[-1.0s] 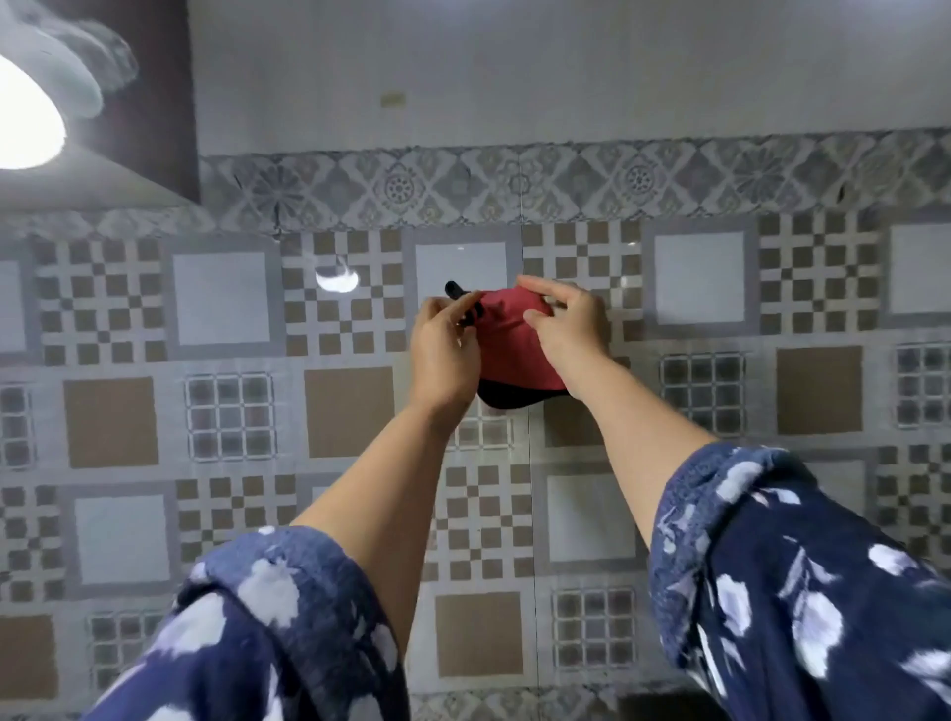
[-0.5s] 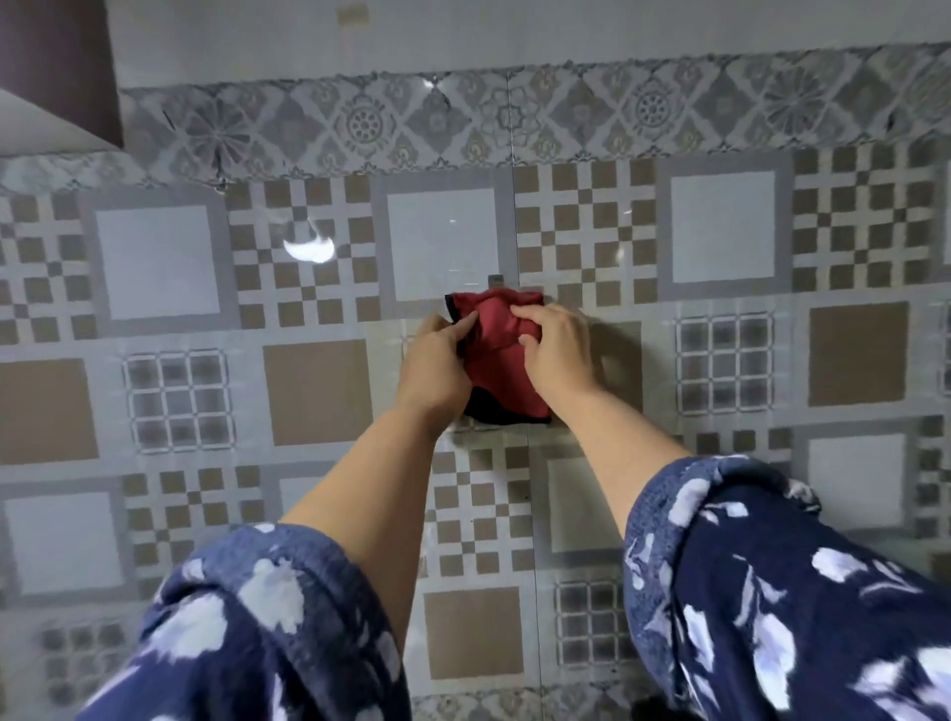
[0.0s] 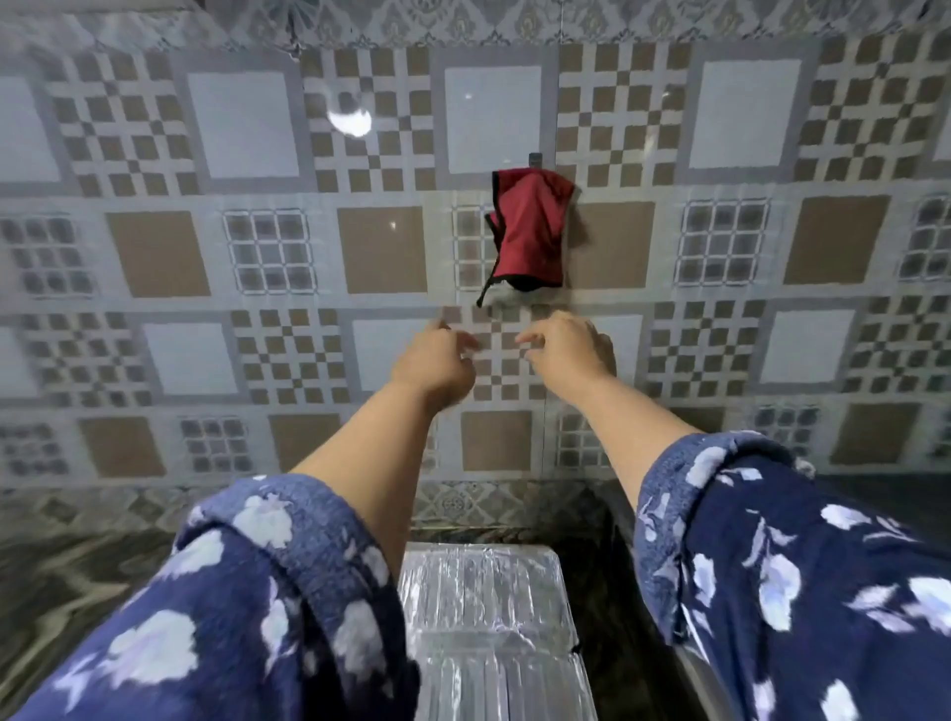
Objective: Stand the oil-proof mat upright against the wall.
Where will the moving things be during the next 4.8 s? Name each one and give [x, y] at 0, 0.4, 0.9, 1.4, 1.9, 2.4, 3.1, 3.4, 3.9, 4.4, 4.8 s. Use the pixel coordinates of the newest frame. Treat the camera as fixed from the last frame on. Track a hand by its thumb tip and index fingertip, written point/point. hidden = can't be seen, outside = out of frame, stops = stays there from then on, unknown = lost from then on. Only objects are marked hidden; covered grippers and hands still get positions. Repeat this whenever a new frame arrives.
silver foil oil-proof mat: [487, 632] [487, 632] outside outside outside outside [6, 627] [199, 473] [519, 362] [657, 392] [662, 412]
left hand: [462, 357]/[480, 346] outside/[351, 701] outside outside outside outside outside outside [399, 275]/[417, 254] [560, 335]/[580, 309] [583, 351]/[599, 330]
right hand: [537, 346]/[517, 336] [399, 715]/[397, 664] outside outside outside [90, 570]/[21, 560] [178, 385]/[115, 385] [317, 284]/[273, 282] [591, 228]/[569, 220] [712, 285]/[696, 277] [720, 319]/[705, 316]

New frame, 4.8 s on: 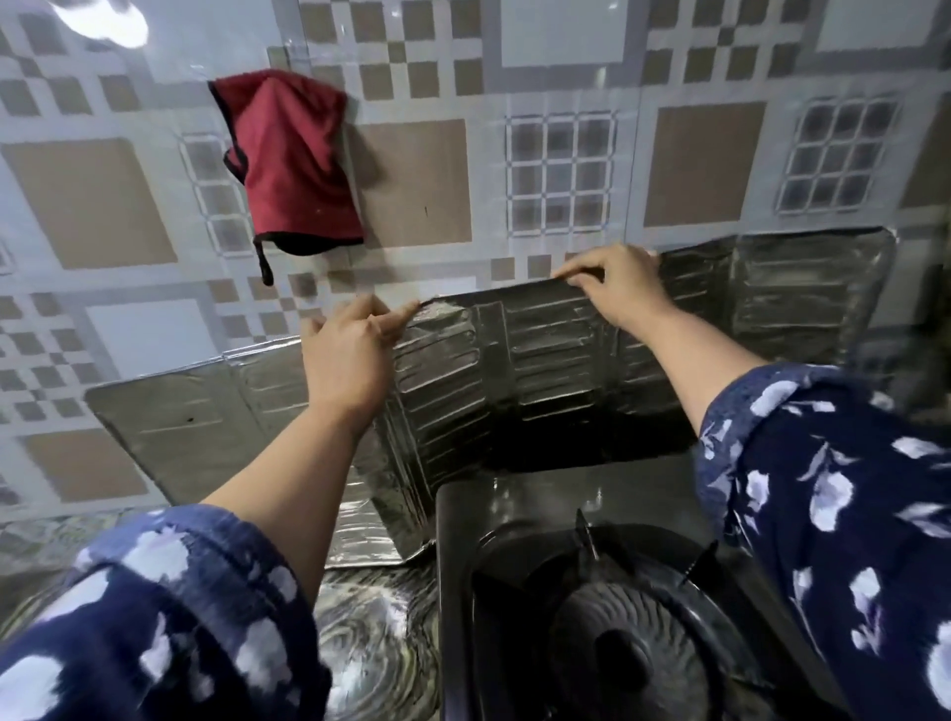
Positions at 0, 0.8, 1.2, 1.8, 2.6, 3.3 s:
silver foil oil-proof mat: [513, 389] [524, 412] [493, 422] [490, 423] [529, 417] [524, 425]
left hand: [393, 325]/[413, 297] [424, 347]/[454, 312] [365, 351]/[379, 321] [343, 350]/[371, 334] [409, 362]/[420, 340] [417, 342]/[423, 326]
right hand: [568, 272]/[552, 269] [498, 324]/[479, 313] [459, 329]/[442, 323] [447, 328]/[429, 328] [485, 332]/[460, 322] [490, 342]/[457, 310]

